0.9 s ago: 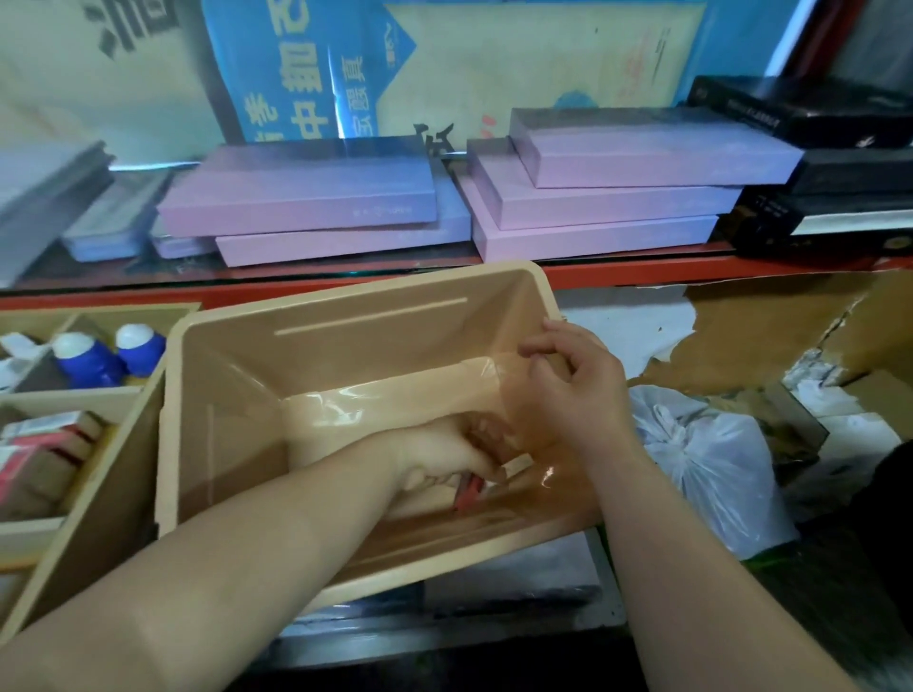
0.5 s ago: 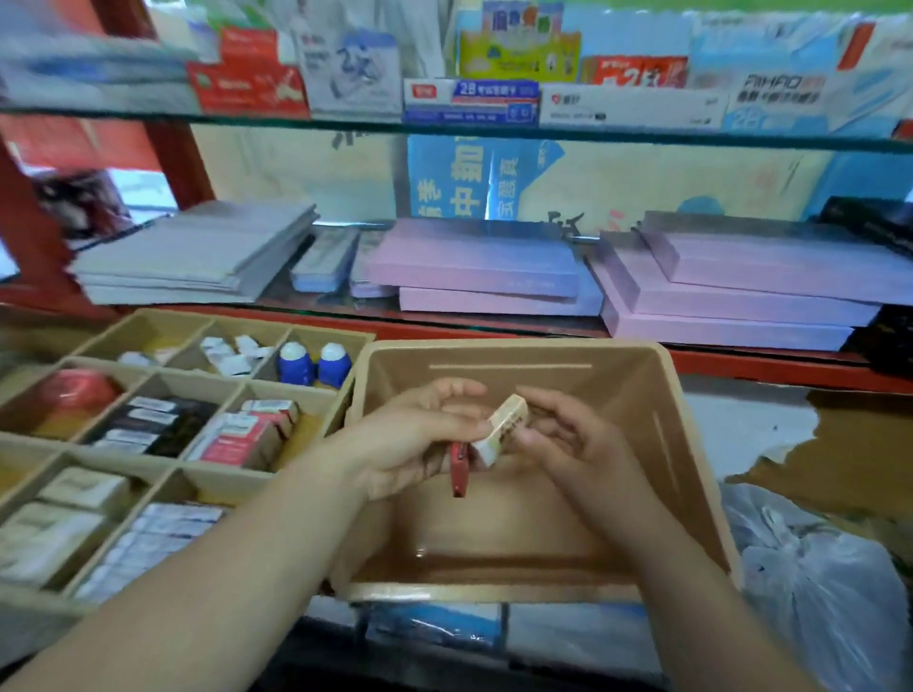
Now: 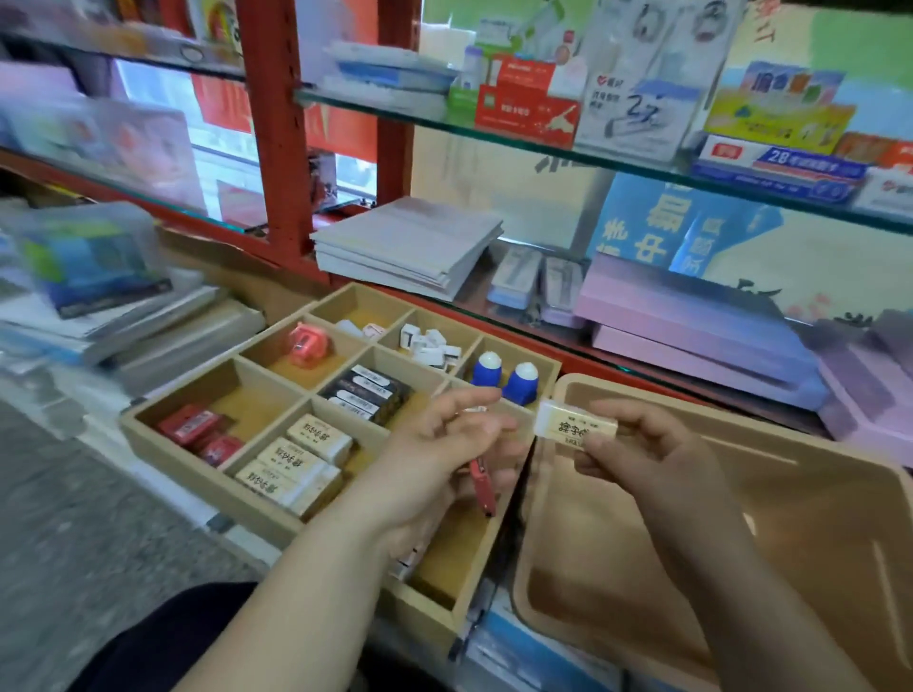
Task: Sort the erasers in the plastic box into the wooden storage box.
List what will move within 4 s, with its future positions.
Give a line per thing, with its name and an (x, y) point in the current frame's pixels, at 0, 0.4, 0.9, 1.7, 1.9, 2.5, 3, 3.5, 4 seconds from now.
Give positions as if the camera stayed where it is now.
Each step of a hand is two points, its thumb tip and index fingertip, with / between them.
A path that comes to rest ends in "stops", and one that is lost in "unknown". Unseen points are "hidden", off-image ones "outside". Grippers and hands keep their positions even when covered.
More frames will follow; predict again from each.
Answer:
cream eraser with printed sleeve: (575, 427) (361, 418) (340, 417) (338, 500) stops
red eraser with barcode: (482, 484) (242, 416) (228, 429) (254, 435) (266, 433) (307, 438) (283, 388) (224, 449) (227, 450)
left hand: (505, 425)/(515, 394) (251, 342)/(268, 331) (219, 422)/(216, 360) (265, 411)/(262, 363) (275, 410)/(269, 364) (312, 410)/(300, 369) (157, 370)/(163, 348) (132, 402)/(157, 366) (131, 404)/(161, 371)
right hand: (573, 434)/(577, 410) (355, 413)/(361, 399) (339, 412)/(338, 403) (321, 471)/(307, 435) (319, 450)/(322, 417) (326, 435)/(325, 405) (285, 399)/(279, 373) (217, 427)/(218, 435) (211, 403)/(194, 411)

